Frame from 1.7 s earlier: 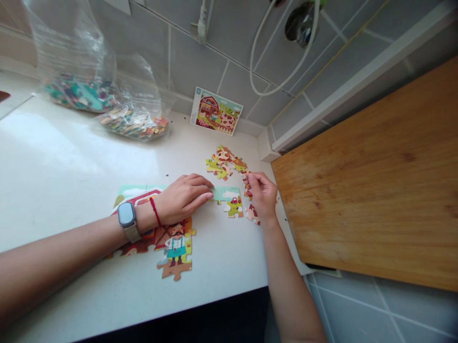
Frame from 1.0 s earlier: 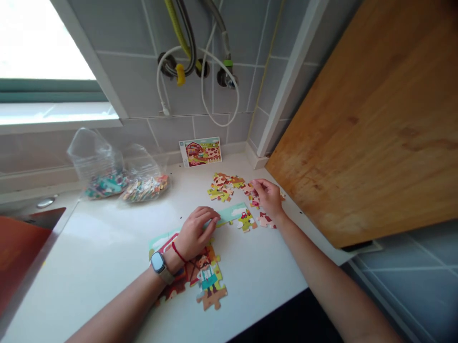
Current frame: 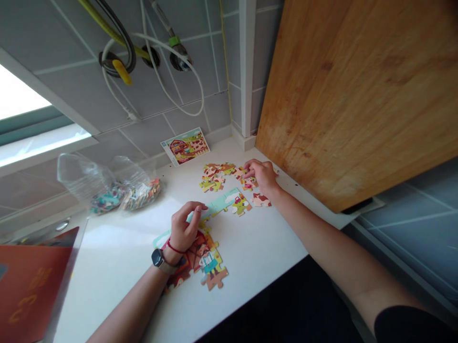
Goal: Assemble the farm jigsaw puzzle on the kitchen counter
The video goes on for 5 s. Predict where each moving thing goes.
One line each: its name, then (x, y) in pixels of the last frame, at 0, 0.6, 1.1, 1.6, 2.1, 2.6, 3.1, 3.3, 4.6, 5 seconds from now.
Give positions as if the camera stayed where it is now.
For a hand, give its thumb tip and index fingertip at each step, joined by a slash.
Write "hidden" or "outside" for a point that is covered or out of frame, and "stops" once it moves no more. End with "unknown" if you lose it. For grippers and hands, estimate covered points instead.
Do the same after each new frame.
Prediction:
brown and white cow puzzle piece: (210, 171) (210, 171) (210, 171) (210, 171) (210, 171) (210, 171) (210, 171) (209, 173) (218, 229) (210, 228)
left hand: (200, 207)/(206, 211) (181, 229)/(184, 225) (183, 231)/(189, 227) (206, 252)/(203, 225) (206, 255)/(204, 224) (198, 239)/(199, 223) (199, 237)/(200, 223) (199, 237)/(200, 223) (194, 235)/(199, 224) (195, 235)/(199, 224)
right hand: (249, 165)/(244, 170) (239, 162)/(239, 180) (233, 166)/(236, 183) (231, 168)/(234, 184) (256, 148)/(246, 164) (243, 160)/(240, 162) (218, 186)/(213, 180) (209, 182)/(206, 169) (216, 239)/(210, 225) (215, 226)/(203, 220)

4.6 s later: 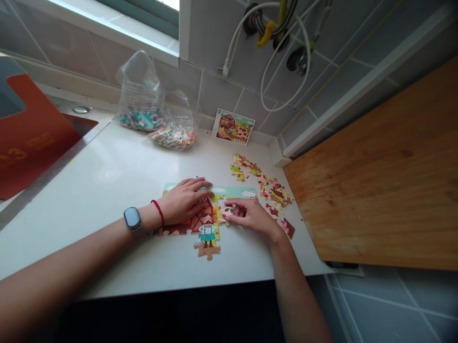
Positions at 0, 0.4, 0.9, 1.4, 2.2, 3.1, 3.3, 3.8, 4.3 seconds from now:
brown and white cow puzzle piece: (230, 212) (226, 206) (228, 209) (228, 217) (252, 201) hidden hidden hidden hidden
left hand: (207, 203)/(214, 197) (208, 204)/(214, 197) (209, 204)/(214, 199) (211, 206)/(216, 203) (211, 206)/(213, 207) (211, 207)/(213, 207) (211, 208)/(213, 208) (207, 202)/(211, 200) (206, 199)/(211, 199)
right hand: (225, 218)/(223, 204) (231, 208)/(223, 196) (236, 204)/(225, 202) (232, 208)/(224, 207) (254, 190)/(249, 189) (295, 181)/(295, 186) (293, 181)/(291, 184) (261, 195)/(268, 191) (263, 190)/(268, 185)

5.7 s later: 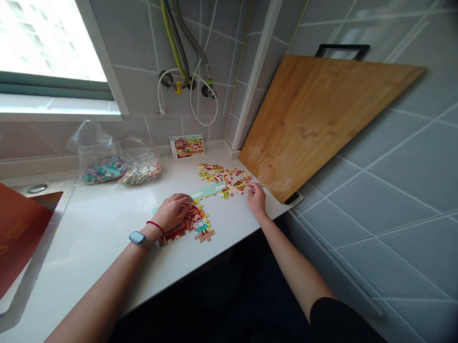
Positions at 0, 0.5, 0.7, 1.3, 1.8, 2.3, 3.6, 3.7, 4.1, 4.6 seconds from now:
left hand: (192, 204)/(194, 204) (175, 193)/(177, 191) (152, 185)/(157, 183) (161, 189)/(163, 188) (188, 224)/(189, 199) (186, 233)/(190, 205) (183, 199)/(183, 199) stops
right hand: (250, 188)/(246, 186) (257, 191)/(253, 187) (254, 192)/(249, 189) (250, 193)/(245, 192) (247, 192)/(242, 192) (247, 193)/(242, 193) (212, 180)/(213, 171) (207, 183)/(208, 172) (223, 176)/(223, 171) (245, 178)/(241, 177)

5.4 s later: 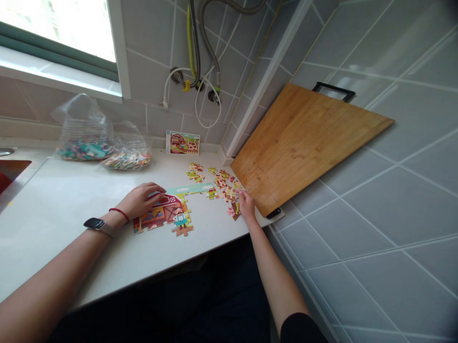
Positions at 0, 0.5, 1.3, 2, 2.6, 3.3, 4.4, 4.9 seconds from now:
yellow-green edge puzzle piece: hidden hidden (205, 200) (149, 238) (145, 240) (148, 223) stops
left hand: (165, 194)/(165, 195) (163, 192)/(165, 194) (163, 193)/(165, 194) (162, 192)/(164, 193) (162, 192)/(164, 194) (162, 193)/(164, 194) (154, 182)/(155, 184) (139, 171)/(151, 182)
right hand: (239, 192)/(234, 192) (232, 187)/(235, 185) (203, 202)/(206, 198) (153, 244)/(143, 239) (150, 248)/(141, 242) (159, 238)/(157, 227) (169, 222)/(174, 201) (172, 217)/(178, 195)

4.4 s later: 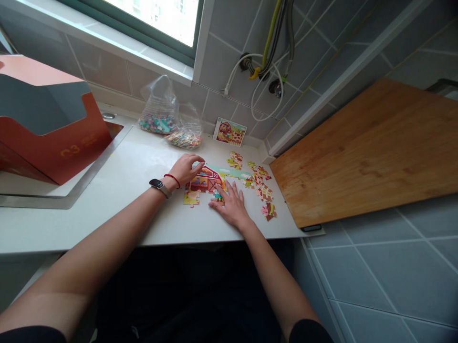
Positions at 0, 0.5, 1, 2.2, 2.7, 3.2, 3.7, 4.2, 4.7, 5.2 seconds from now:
pink pig corner puzzle piece: (268, 212) (268, 212) (268, 212) (268, 213) (267, 214) (232, 215) (205, 206) (205, 207) (214, 214) (216, 216)
left hand: (204, 163)/(204, 165) (197, 151)/(201, 162) (210, 164)/(206, 174) (213, 175)/(208, 177) stops
right hand: (209, 203)/(215, 184) (212, 198)/(219, 180) (220, 194)/(222, 184) (268, 220)/(270, 216) (264, 215)/(269, 208) (237, 209)/(235, 206) (211, 197)/(207, 195) (205, 210)/(208, 200) (217, 208)/(222, 218) (219, 223)/(217, 209)

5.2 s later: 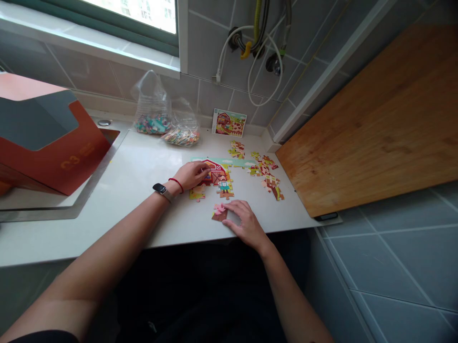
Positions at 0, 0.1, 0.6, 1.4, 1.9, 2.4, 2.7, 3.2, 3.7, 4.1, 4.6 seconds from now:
pink pig corner puzzle piece: (220, 212) (220, 214) (203, 215) (196, 209) (197, 207) (195, 205) (197, 205) (197, 205) hidden hidden hidden
left hand: (211, 170)/(210, 174) (211, 169)/(210, 173) (211, 170)/(209, 174) (211, 169)/(210, 173) (211, 169)/(210, 173) (211, 170)/(209, 174) (211, 170)/(209, 173) (211, 170)/(210, 173) (230, 191)/(231, 196) (229, 190)/(238, 191) (223, 189)/(239, 187)
right hand: (224, 220)/(220, 206) (222, 220)/(221, 208) (207, 222)/(202, 219) (199, 215)/(194, 208) (199, 213)/(196, 205) (202, 216)/(197, 207) (212, 213)/(207, 214) (207, 217)/(204, 218) (264, 186)/(260, 183) (270, 165)/(274, 162) (272, 170)/(276, 167)

